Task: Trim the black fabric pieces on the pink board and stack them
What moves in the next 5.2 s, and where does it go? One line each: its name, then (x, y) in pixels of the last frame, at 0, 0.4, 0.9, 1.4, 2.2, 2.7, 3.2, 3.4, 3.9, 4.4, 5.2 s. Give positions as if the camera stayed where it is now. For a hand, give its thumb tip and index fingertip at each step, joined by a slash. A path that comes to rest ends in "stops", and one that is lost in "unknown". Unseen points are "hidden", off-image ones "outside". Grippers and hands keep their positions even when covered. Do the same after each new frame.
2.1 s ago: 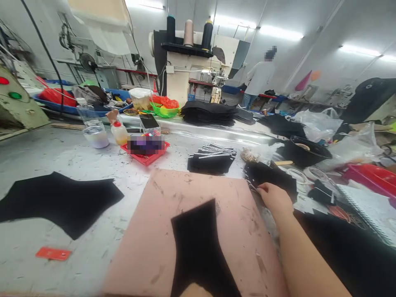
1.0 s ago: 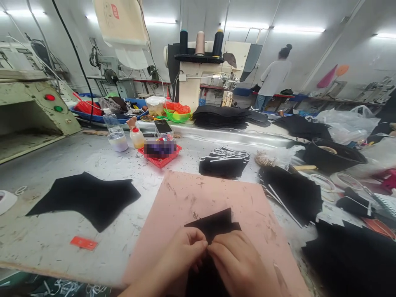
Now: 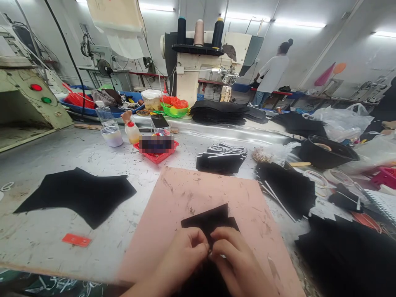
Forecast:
large black fabric panel: (204, 279) (204, 279) (193, 264) (172, 237) (167, 214) (172, 203) (178, 203) (181, 201) (187, 202) (195, 198) (196, 199)
small black taped fabric piece: (213, 229) (223, 222) (188, 196) (185, 196) (184, 197) (185, 195) (185, 197) (186, 196) (186, 195) (189, 192) (188, 190)
left hand: (205, 248)/(203, 250) (198, 208)/(194, 210) (166, 207)/(165, 215) (165, 241)/(178, 237) (166, 234)/(177, 225) (168, 232)/(178, 224) (173, 228)/(180, 226) (172, 229)/(181, 224) (179, 230)/(193, 215) (186, 228)/(195, 218) (202, 211)/(209, 201)
right hand: (219, 248)/(217, 258) (290, 251)/(286, 250) (205, 226)/(196, 215) (191, 213)/(190, 216) (188, 210)/(190, 212) (187, 207)/(190, 212) (193, 207)/(196, 208) (202, 203)/(204, 205) (201, 201)/(204, 203) (218, 197)/(217, 201) (217, 196)/(217, 196)

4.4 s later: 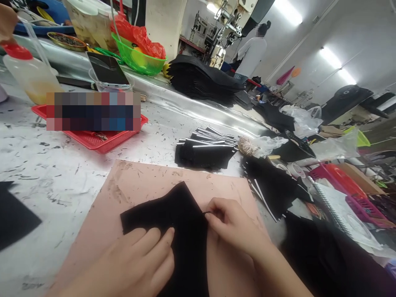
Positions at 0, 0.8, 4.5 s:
small black taped fabric piece: (162, 209) (160, 205) outside
left hand: (157, 284)/(173, 256) (184, 242)/(194, 220) outside
right hand: (209, 216)/(209, 223) (207, 213)/(209, 215) (203, 151)/(192, 151)

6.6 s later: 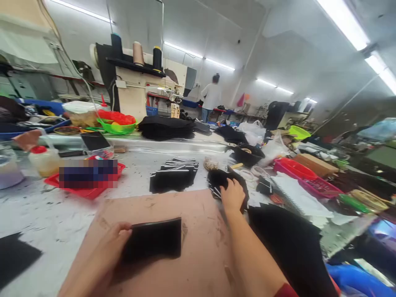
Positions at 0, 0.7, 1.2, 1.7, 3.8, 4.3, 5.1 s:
small black taped fabric piece: (226, 183) outside outside (188, 293) (183, 289) (183, 289) outside
large black fabric panel: hidden hidden hidden hidden (286, 235) (287, 239) (252, 225)
right hand: (223, 183)/(222, 179) (179, 292)/(168, 294) outside outside (295, 272)/(290, 275) (311, 269)/(309, 274) (240, 250)/(260, 255)

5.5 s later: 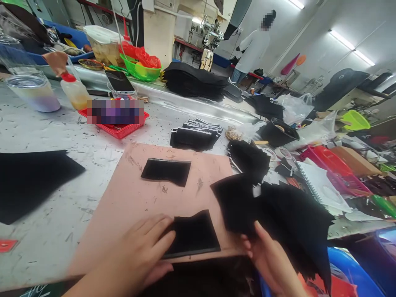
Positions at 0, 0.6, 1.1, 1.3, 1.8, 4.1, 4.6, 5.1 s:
small black taped fabric piece: (191, 234) (182, 215) (193, 211) (188, 207) (188, 207) (185, 208) (186, 207) (186, 203)
large black fabric panel: (260, 210) (240, 224) (232, 265) (212, 265) (199, 263) (206, 240) (210, 233) (214, 237)
left hand: (173, 255)/(174, 236) (159, 212)/(165, 212) (173, 211)/(175, 210) (166, 252)/(173, 253) (157, 256)/(169, 249) unknown
right hand: (253, 221)/(249, 233) (225, 184)/(216, 180) (217, 238)/(217, 245) (193, 244)/(195, 244) (182, 234)/(188, 238) (207, 217)/(211, 223) (224, 211)/(228, 218) (225, 211)/(228, 216)

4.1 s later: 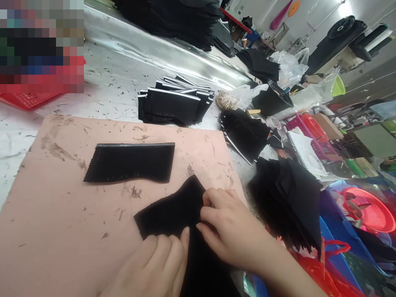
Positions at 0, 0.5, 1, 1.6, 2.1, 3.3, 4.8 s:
oblong black taped fabric piece: (131, 163) (131, 163) (131, 163) (131, 163) (131, 163) (173, 280) (184, 296)
small black taped fabric piece: (170, 210) (171, 207) (172, 202) (172, 203) (164, 209) (205, 147) (169, 160)
large black fabric panel: (207, 268) (211, 249) (218, 253) (210, 261) (198, 293) (216, 200) (167, 226)
right hand: (202, 223)/(209, 230) (222, 207)/(228, 216) (222, 207)/(229, 215) (221, 224)/(208, 210) (195, 210)/(191, 199) (213, 193)/(204, 175) (180, 229)/(171, 203)

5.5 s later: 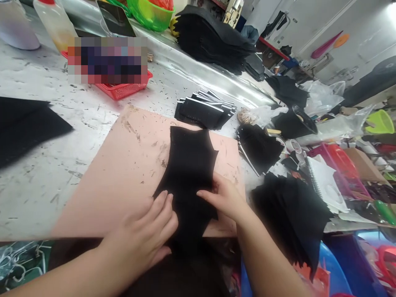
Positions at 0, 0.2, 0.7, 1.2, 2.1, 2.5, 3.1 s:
oblong black taped fabric piece: (186, 231) (188, 238) (179, 230) (180, 229) outside outside hidden
small black taped fabric piece: (192, 142) (192, 140) (193, 140) (193, 139) (55, 192) (37, 159) (8, 106)
large black fabric panel: (189, 177) (187, 177) (187, 176) (185, 177) (2, 120) outside outside
left hand: (170, 245)/(175, 216) (176, 252)/(194, 217) (188, 262)/(205, 224) (195, 263)/(210, 228) outside unknown
right hand: (197, 191)/(195, 175) (200, 191)/(197, 176) (201, 191)/(206, 186) (202, 191)/(204, 186) (179, 157)/(179, 148) (190, 157)/(186, 154) (185, 107)/(180, 103)

